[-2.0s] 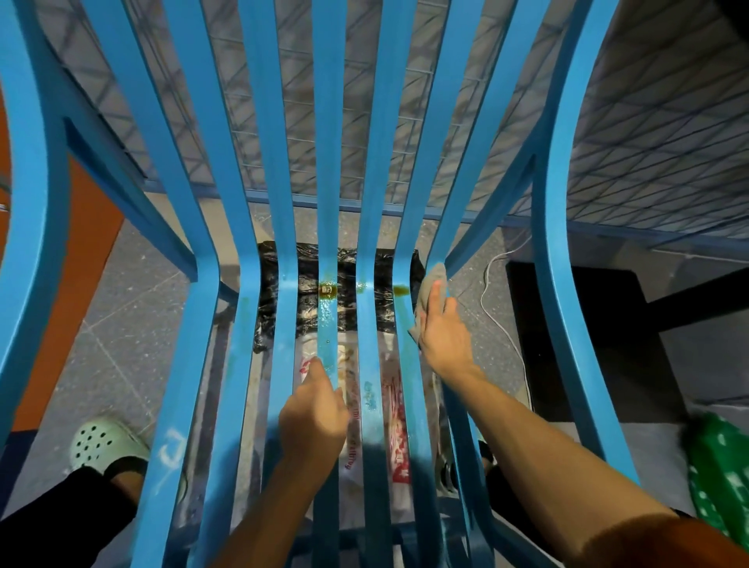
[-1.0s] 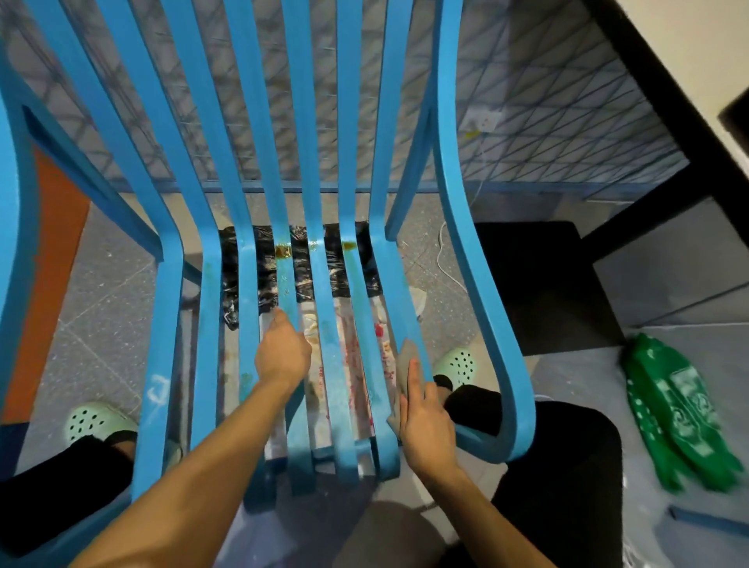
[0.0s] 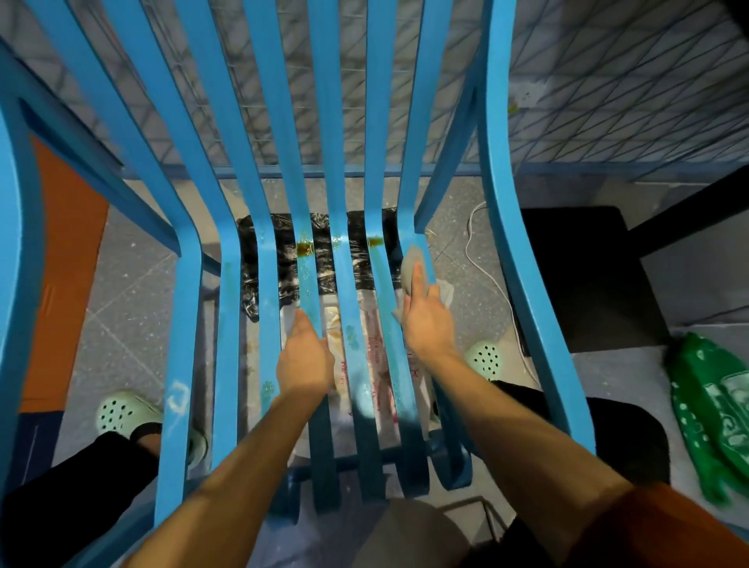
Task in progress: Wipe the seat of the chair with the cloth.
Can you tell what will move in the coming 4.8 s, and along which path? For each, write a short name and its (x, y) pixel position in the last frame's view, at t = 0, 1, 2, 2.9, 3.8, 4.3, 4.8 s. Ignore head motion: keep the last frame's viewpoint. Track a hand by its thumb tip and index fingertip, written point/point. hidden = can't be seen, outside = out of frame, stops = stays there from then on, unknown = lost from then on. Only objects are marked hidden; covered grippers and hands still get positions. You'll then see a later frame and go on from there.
grey cloth: (411, 274) (438, 429) (426, 387) (410, 287) (419, 304) (444, 410) (427, 322)
left hand: (316, 339)/(297, 311) (322, 337)/(300, 309) (320, 340)/(295, 310) (321, 342)/(293, 316) (319, 336)/(294, 305) (321, 369)/(297, 327) (323, 364)/(295, 335)
right hand: (406, 298)/(422, 264) (452, 392)/(442, 407) (439, 348)/(433, 374) (413, 259)/(411, 285) (418, 311)/(433, 301) (441, 428)/(460, 401) (423, 336)/(439, 328)

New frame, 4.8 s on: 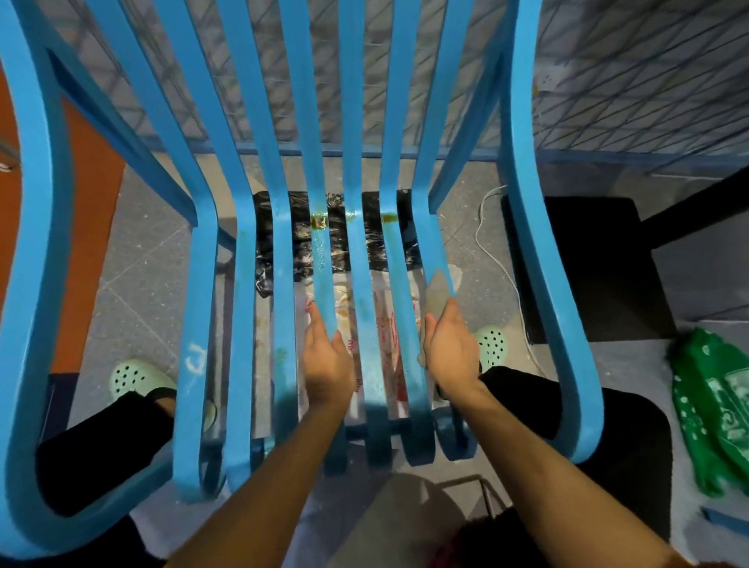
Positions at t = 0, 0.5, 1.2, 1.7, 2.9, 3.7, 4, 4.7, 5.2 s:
grey cloth: (435, 299) (414, 210) (414, 213) (435, 311) (173, 389) (185, 362) (197, 304) (193, 364) (190, 323)
left hand: (333, 334)/(306, 305) (334, 331)/(312, 304) (333, 333)/(310, 299) (334, 340)/(314, 310) (45, 393)/(59, 356) (84, 294)/(19, 196) (63, 283)/(15, 183) (75, 263)/(10, 175) (76, 257)/(13, 167)
right hand: (431, 312)/(446, 305) (412, 215)/(426, 217) (414, 214)/(426, 218) (432, 324)/(450, 308) (212, 408)/(163, 395) (177, 409)/(173, 362) (174, 346)/(190, 305) (166, 431)/(180, 379) (156, 372)/(179, 324)

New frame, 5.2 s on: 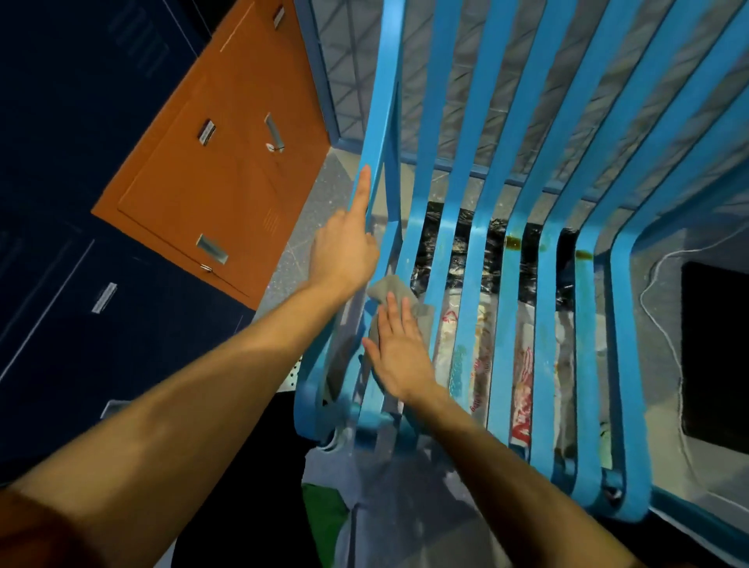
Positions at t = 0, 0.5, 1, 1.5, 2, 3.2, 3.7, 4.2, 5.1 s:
grey cloth: (398, 301) (395, 302) (400, 278) (410, 225) (415, 215) (382, 347) (393, 303) (413, 226) (403, 270)
right hand: (367, 332)/(386, 299) (360, 336)/(384, 306) (364, 315)/(390, 284) (379, 259)/(401, 246) (384, 250)/(412, 234) (337, 398)/(369, 360) (362, 340)/(381, 307) (380, 269)/(399, 239) (367, 308)/(398, 278)

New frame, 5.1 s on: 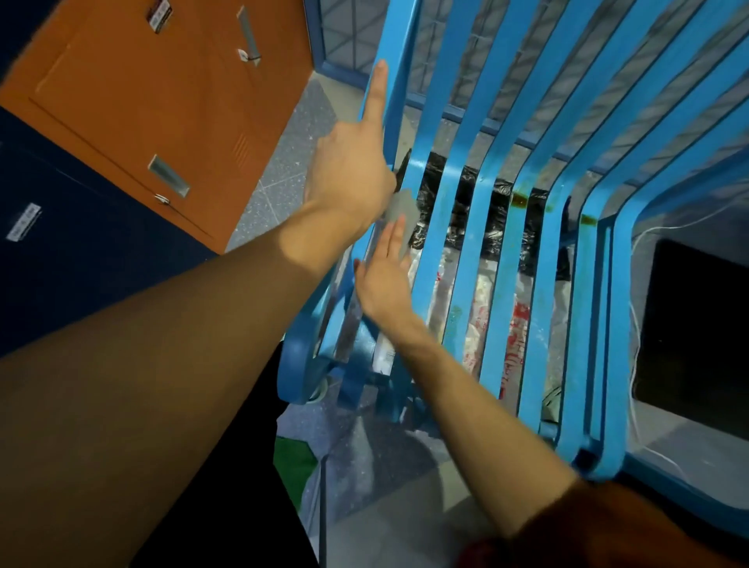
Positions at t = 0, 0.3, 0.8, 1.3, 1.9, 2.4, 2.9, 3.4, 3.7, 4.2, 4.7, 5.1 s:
grey cloth: (401, 217) (371, 307) (401, 218) (415, 167) (381, 288) (417, 159) (378, 288) (364, 342) (353, 361) (370, 349) (403, 338) (406, 335)
right hand: (357, 258)/(395, 226) (348, 369)/(357, 317) (379, 269)/(391, 223) (387, 222)/(405, 178) (350, 340)/(366, 293) (390, 212)/(404, 166) (351, 353)/(354, 324) (368, 386)/(344, 342) (347, 383)/(337, 380) (389, 341)/(377, 333) (399, 357)/(391, 342) (382, 376)/(386, 339)

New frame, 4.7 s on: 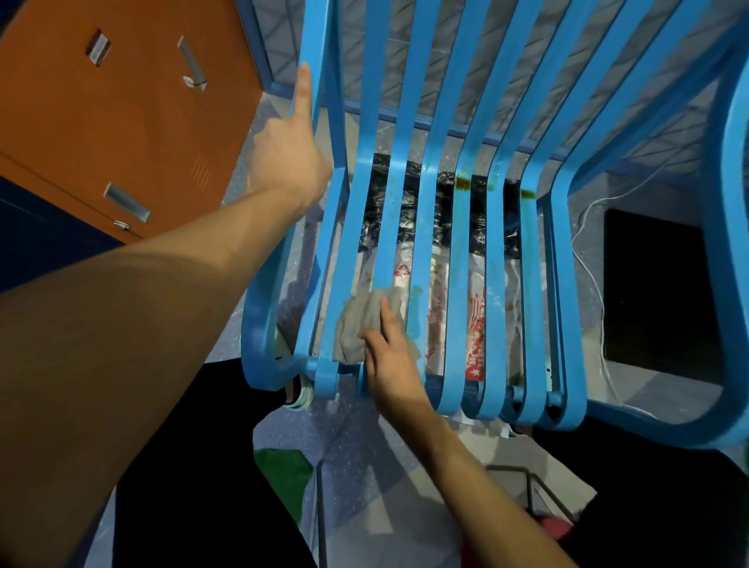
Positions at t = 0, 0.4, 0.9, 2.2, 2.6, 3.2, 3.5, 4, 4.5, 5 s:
grey cloth: (367, 321) (371, 319) (382, 218) (385, 203) (373, 309) (385, 317) (379, 299) (395, 203) (385, 289) (383, 313)
left hand: (304, 153)/(297, 57) (307, 149)/(294, 57) (306, 149)/(294, 57) (307, 151)/(299, 48) (308, 155)/(314, 58) (382, 357)/(373, 318) (382, 330)/(363, 288) (401, 227)/(382, 188) (388, 312)/(367, 274) (388, 337)/(376, 295)
right hand: (366, 338)/(357, 327) (354, 361)/(353, 325) (363, 236)/(383, 196) (386, 224)/(399, 189) (362, 332)/(386, 296) (411, 347)/(402, 325) (428, 360)/(432, 326) (422, 250)/(422, 241) (407, 275)/(415, 255) (413, 313)/(424, 300)

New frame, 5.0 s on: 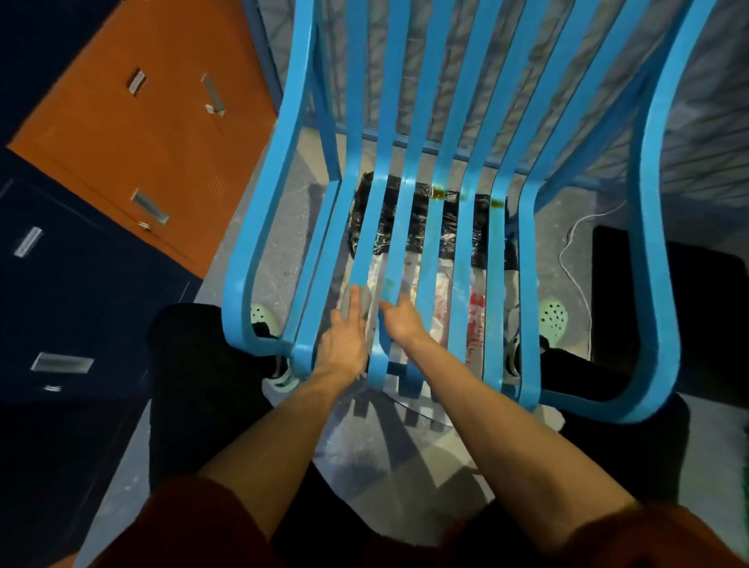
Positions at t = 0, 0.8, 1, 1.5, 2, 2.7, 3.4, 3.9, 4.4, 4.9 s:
grey cloth: (356, 301) (378, 189) (378, 194) (356, 298) (370, 236) (377, 202) (354, 312) (376, 211) (374, 212) (356, 311)
left hand: (360, 322)/(351, 285) (385, 203)/(373, 174) (382, 213)/(375, 181) (361, 321)/(355, 282) (370, 257)/(367, 223) (377, 230)/(375, 191) (350, 339)/(349, 294) (377, 232)/(366, 195) (371, 248)/(372, 201) (360, 330)/(350, 292)
right hand: (382, 301)/(395, 293) (396, 222)/(401, 230) (397, 216)/(397, 222) (388, 278)/(397, 274) (399, 232)/(402, 239) (390, 229)/(396, 234) (390, 285)/(399, 280) (396, 235)/(390, 234) (386, 242)/(397, 240) (370, 314)/(383, 305)

